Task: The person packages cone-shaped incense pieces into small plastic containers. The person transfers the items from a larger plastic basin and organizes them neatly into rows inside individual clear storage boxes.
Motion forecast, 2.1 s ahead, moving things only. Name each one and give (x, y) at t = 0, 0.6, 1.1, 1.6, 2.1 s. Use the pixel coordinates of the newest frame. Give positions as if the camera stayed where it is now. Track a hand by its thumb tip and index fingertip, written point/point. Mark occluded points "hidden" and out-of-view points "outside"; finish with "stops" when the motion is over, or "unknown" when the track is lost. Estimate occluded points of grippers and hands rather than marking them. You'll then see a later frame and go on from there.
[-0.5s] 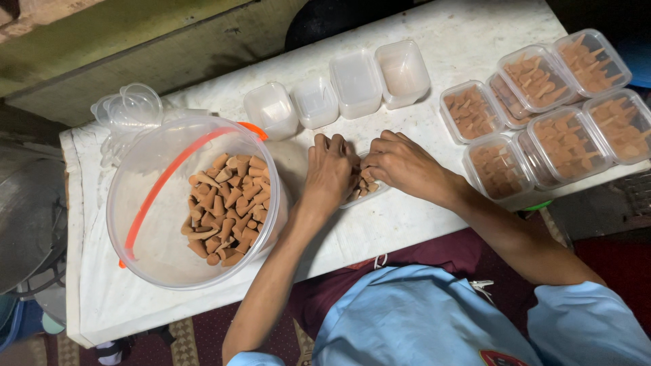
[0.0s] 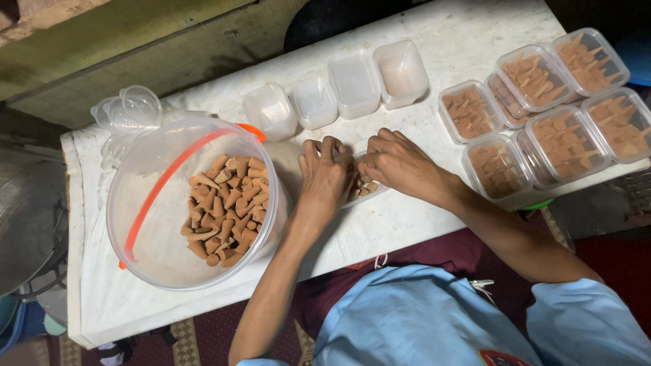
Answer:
left hand: (352, 181)/(348, 173) (350, 171)/(340, 159) (342, 177)/(339, 169) (344, 188)/(345, 186) (351, 184)/(349, 178)
right hand: (367, 169)/(377, 174) (361, 169)/(355, 154) (352, 175)/(356, 174) (354, 177)/(362, 180) (369, 174)/(371, 174)

